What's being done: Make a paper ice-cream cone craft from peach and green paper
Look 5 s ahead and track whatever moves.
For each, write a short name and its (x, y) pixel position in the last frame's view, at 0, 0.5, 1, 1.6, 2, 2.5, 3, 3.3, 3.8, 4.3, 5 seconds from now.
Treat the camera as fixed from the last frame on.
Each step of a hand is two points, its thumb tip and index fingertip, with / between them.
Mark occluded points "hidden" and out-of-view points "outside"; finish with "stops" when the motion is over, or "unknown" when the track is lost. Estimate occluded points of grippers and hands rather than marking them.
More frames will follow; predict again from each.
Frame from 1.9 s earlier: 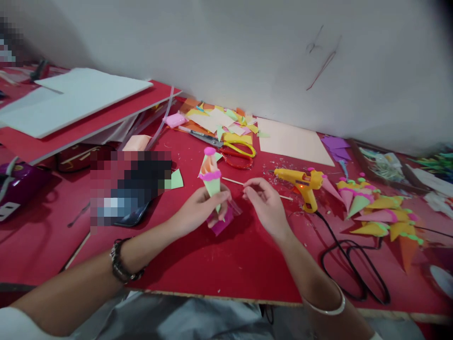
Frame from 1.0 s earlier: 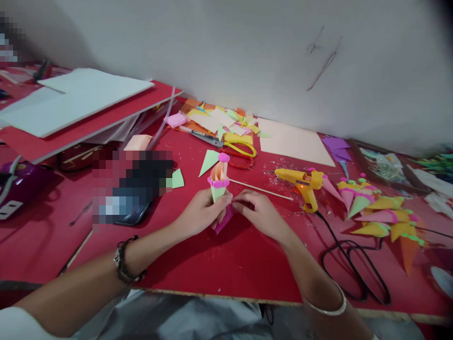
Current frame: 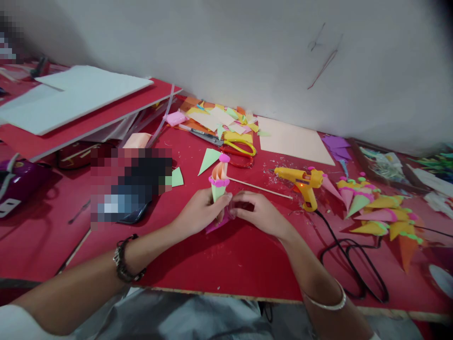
small pink paper dot: hidden hidden (244, 189) (242, 188) (242, 189) (256, 202) (245, 188) (250, 186) (248, 187) (245, 189) (248, 185)
left hand: (231, 195)/(222, 217) (231, 194)/(223, 218) (234, 197)/(222, 222) (233, 197)/(223, 218) (232, 196)/(224, 215) (232, 194)/(223, 216) (234, 194)/(224, 218) (234, 194)/(224, 218) (234, 195)/(223, 221) (234, 197)/(226, 220) (235, 196)/(228, 206)
right hand: (232, 211)/(225, 208) (231, 214)/(222, 209) (245, 191)/(242, 191) (247, 189)/(243, 181) (243, 193)/(242, 185) (250, 186)/(246, 183) (248, 187)/(246, 183) (253, 183)/(247, 176) (251, 185)/(252, 186) (248, 188)/(249, 185) (250, 185)/(248, 178)

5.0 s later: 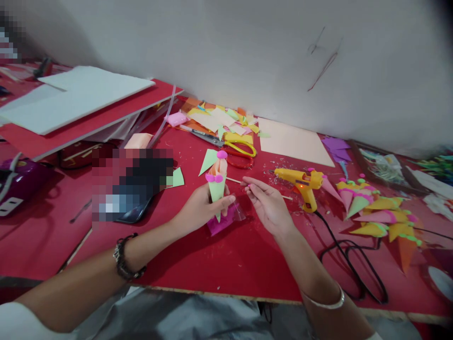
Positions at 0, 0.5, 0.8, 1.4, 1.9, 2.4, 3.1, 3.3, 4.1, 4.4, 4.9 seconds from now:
green and peach paper ice-cream cone with pink trim: (217, 183) (223, 187) (224, 186) (228, 192) (231, 195) (232, 197) (245, 202) (245, 206) (237, 235) (237, 225) (227, 218)
small clear plastic bag of pink dots: (226, 217) (226, 217) (226, 217) (226, 217) (226, 217) (226, 217) (226, 217) (226, 217) (234, 207) (229, 199) (226, 197)
small pink paper dot: (248, 185) (248, 185) (248, 185) (247, 185) (239, 192) (237, 195) hidden hidden hidden hidden hidden
left hand: (235, 196)/(228, 206) (236, 200)/(228, 220) (236, 200)/(226, 221) (242, 208)/(233, 220) (243, 212)/(234, 223) (243, 215)/(234, 228) (236, 215)/(241, 205) (237, 214)/(237, 207) (246, 247)/(242, 244) (243, 234)/(241, 235) (229, 229)/(221, 226)
right hand: (250, 185)/(248, 178) (241, 193)/(236, 184) (244, 191)/(240, 188) (249, 189)/(246, 180) (242, 192)/(240, 191) (240, 194)/(235, 180) (233, 220)/(236, 179) (229, 221)/(232, 193) (245, 194)/(239, 195) (242, 203)/(236, 197) (237, 201)/(233, 199)

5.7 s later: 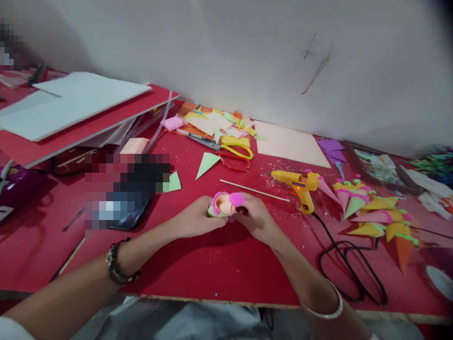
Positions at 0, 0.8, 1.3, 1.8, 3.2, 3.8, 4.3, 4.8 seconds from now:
green and peach paper ice-cream cone with pink trim: (222, 205) (217, 194) (216, 194) (215, 194) (215, 193) (214, 189) (219, 185) (219, 187)
small clear plastic bag of pink dots: (237, 212) (224, 215) stops
left hand: (225, 220)/(221, 221) (226, 209)/(231, 206) (229, 207)/(229, 210) (228, 206)/(225, 209) (229, 206)/(230, 205) (230, 202)/(217, 211) (229, 198)/(215, 211) (231, 203)/(215, 213)
right hand: (227, 213)/(228, 215) (242, 195)/(244, 193) (248, 187)/(239, 181) (247, 190)/(243, 186) (242, 196)/(237, 186) (245, 190)/(240, 187) (250, 187)/(241, 192) (246, 191)/(247, 195)

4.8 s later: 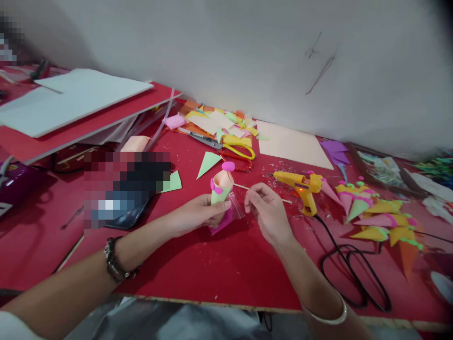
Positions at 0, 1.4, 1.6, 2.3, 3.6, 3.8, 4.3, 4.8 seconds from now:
green and peach paper ice-cream cone with pink trim: (221, 187) (227, 191) (229, 194) (232, 198) (232, 195) (231, 195) (229, 195) (212, 179)
small pink paper dot: hidden (243, 196) (244, 193) (238, 195) (232, 199) (232, 200) hidden hidden
left hand: (233, 203)/(216, 214) (232, 201)/(228, 218) (236, 205)/(230, 222) (238, 210)/(230, 226) (238, 210)/(236, 213) (237, 212)/(234, 217) (234, 213)/(227, 217) (223, 196)/(220, 198)
right hand: (247, 192)/(249, 196) (245, 197)/(243, 193) (246, 196)/(244, 193) (244, 195)/(245, 191) (236, 201)/(240, 183) (233, 205)/(237, 182) (246, 193)/(240, 180) (241, 205)/(239, 206)

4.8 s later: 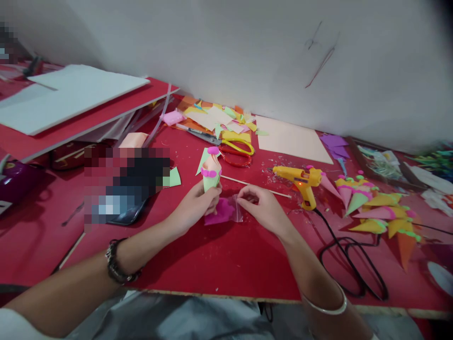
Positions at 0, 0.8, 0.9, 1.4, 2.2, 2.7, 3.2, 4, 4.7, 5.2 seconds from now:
green and peach paper ice-cream cone with pink trim: (211, 174) (210, 175) (210, 175) (213, 176) (219, 179) stops
left hand: (222, 191)/(219, 193) (222, 188)/(216, 195) (221, 188)/(216, 195) (224, 189)/(216, 198) (226, 194)/(219, 209) stops
right hand: (241, 200)/(239, 201) (233, 208)/(230, 201) (234, 208)/(234, 201) (236, 210)/(227, 204) (235, 211)/(229, 212) (250, 183)/(241, 178) (242, 189)/(239, 186) (248, 185)/(242, 186) (250, 184)/(245, 182) (251, 183)/(251, 187)

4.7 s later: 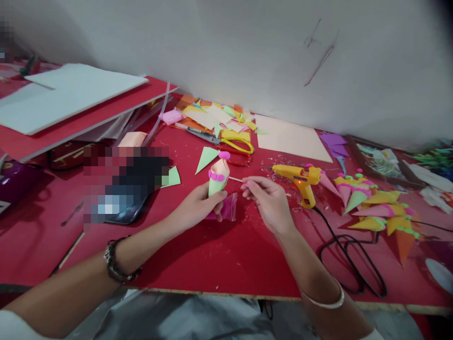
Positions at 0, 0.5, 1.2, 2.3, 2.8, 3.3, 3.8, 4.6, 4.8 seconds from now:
green and peach paper ice-cream cone with pink trim: (218, 178) (218, 178) (215, 178) (228, 192) (229, 194) (230, 194) (229, 194) (231, 217) (232, 213)
small pink paper dot: (246, 184) (248, 183) (251, 182) (233, 192) hidden hidden hidden hidden hidden
left hand: (228, 191)/(220, 206) (227, 192)/(220, 209) (228, 188)/(223, 216) (238, 207)/(230, 228) (239, 210)/(230, 229) (239, 211)/(230, 230) (237, 212)/(234, 223) (239, 228)/(241, 221) (238, 226)/(243, 222)
right hand: (250, 182)/(245, 181) (250, 182)/(251, 186) (252, 181)/(243, 179) (238, 192)/(233, 188) (235, 195)/(232, 176) (234, 196)/(232, 179) (229, 211)/(227, 176) (218, 240)/(215, 209) (218, 238)/(216, 194)

